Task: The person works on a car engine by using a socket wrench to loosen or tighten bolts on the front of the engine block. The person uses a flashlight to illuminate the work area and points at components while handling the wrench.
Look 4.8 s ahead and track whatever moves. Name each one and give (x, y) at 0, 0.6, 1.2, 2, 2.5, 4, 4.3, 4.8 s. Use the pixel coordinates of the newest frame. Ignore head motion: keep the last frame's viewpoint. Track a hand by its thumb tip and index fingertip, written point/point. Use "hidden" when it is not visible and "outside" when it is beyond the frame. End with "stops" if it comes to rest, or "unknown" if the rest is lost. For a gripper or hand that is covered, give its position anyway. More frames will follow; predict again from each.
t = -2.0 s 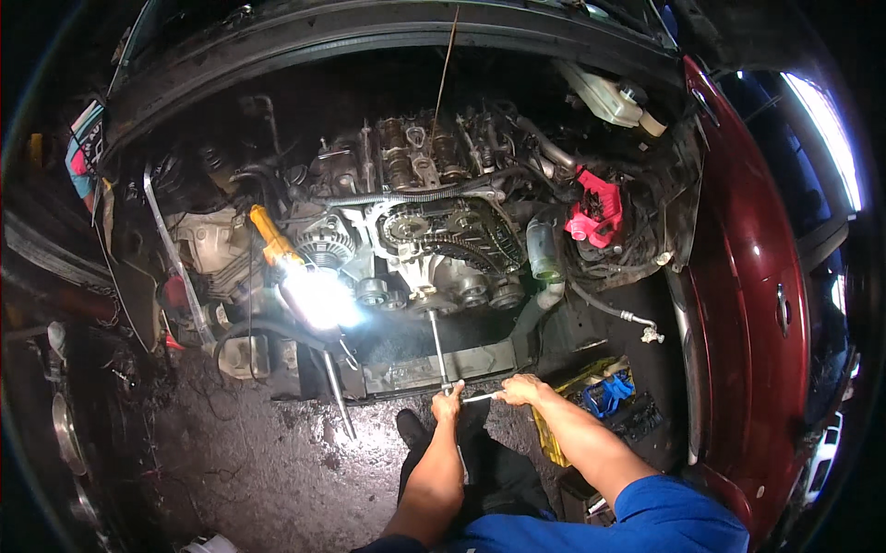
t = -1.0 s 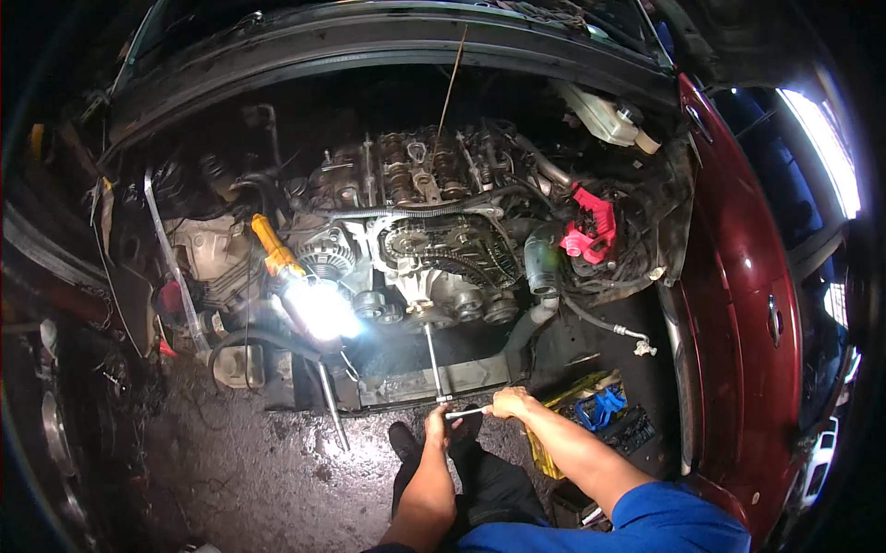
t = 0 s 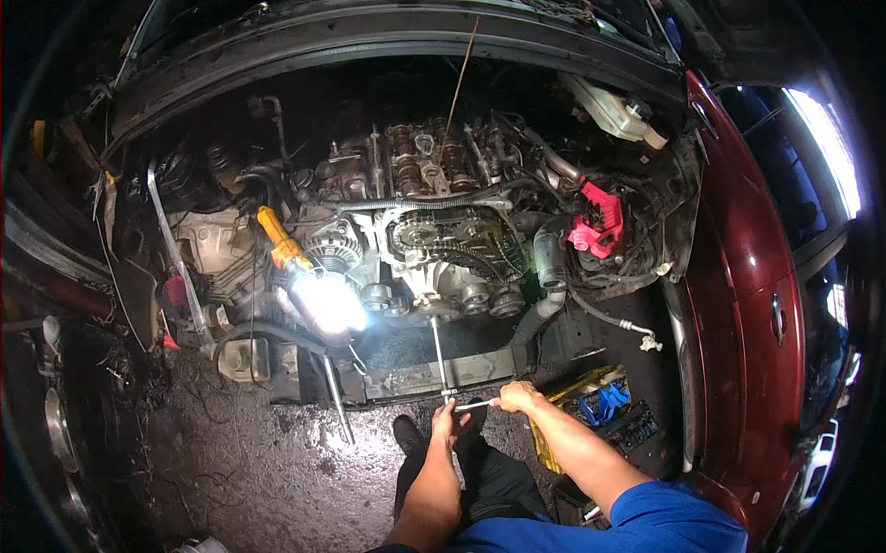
chrome socket wrench with long extension: (448, 394) (451, 395) (450, 395) (451, 394) (453, 396) (442, 415) (436, 411) (433, 395)
left hand: (454, 398)/(455, 401) (459, 398)/(458, 400) (461, 400)/(454, 401) (458, 397)/(456, 401) (459, 399)/(459, 403) (441, 418)/(433, 415) (443, 410)/(437, 409) (440, 401)/(437, 400)
right hand: (493, 404)/(509, 399) (497, 401)/(509, 398) (494, 402)/(509, 399) (484, 408)/(488, 401) (499, 405)/(502, 394) (498, 416)/(497, 409) (498, 392)/(494, 386) (489, 386)/(490, 371)

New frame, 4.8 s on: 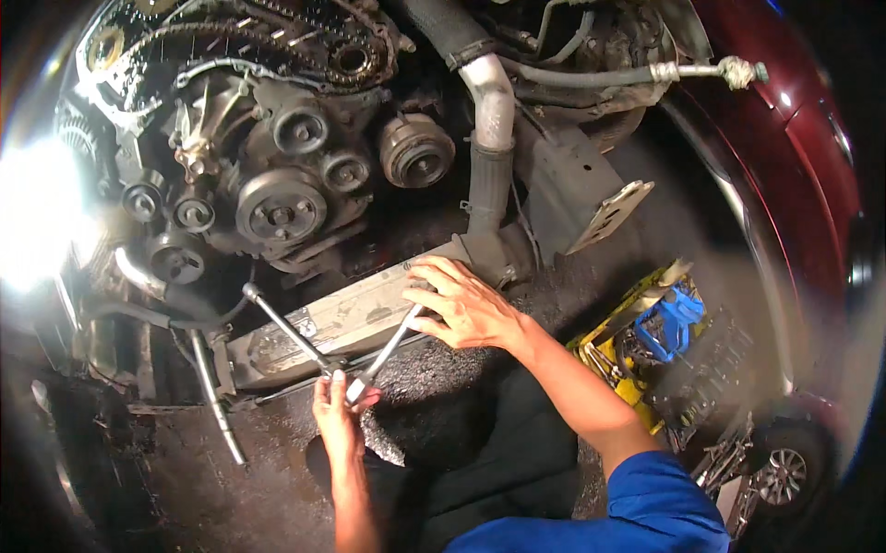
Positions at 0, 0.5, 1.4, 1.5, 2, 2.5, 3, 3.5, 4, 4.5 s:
left hand: (337, 376)/(339, 376) (364, 389)/(317, 367) (369, 384)/(320, 365) (371, 385)/(318, 365) (353, 405)/(313, 363) (375, 135)/(340, 88) (380, 95)/(325, 59) (393, 108)/(354, 73) (284, 394)/(268, 382) (324, 441)/(301, 434)
right hand: (419, 326)/(412, 294) (409, 302)/(413, 273) (409, 299)/(414, 265) stops

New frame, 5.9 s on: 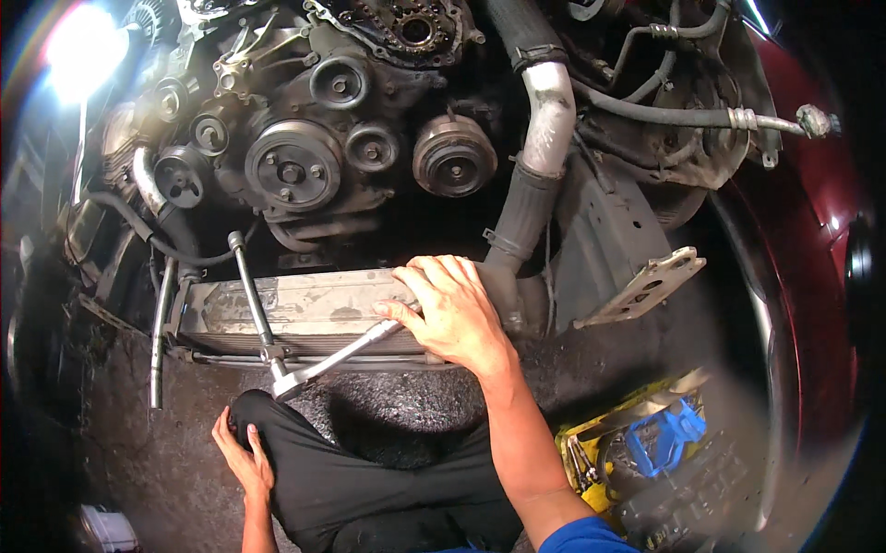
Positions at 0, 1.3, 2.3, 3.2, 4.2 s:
chrome socket wrench with long extension: (273, 355) (262, 374) (222, 296) (260, 310) (276, 306)
left hand: (248, 428)/(227, 410) (292, 382)/(314, 396) (282, 338)/(298, 368) (310, 343)/(328, 368) (320, 327)/(334, 352)
right hand: (388, 309)/(407, 275) (396, 410)/(403, 381) (283, 364)/(334, 335) (365, 379)/(377, 365) (390, 386)/(412, 389)

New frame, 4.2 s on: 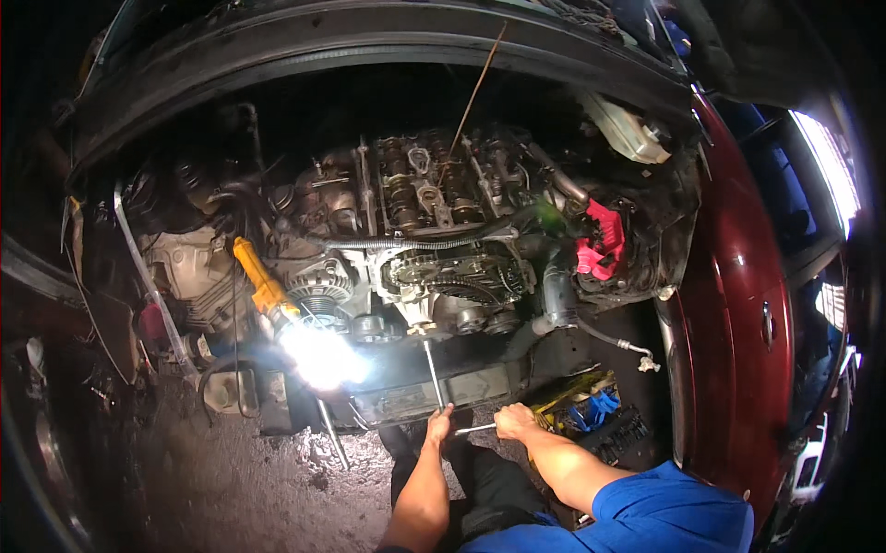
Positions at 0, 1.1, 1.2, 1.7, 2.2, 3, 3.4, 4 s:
right hand: (503, 426)/(505, 424) (483, 434)/(485, 430) (475, 437)/(478, 433) (479, 427)/(484, 427) (482, 431)/(488, 431) (496, 432)/(496, 427) (507, 433)/(508, 429) (506, 427)/(509, 422)

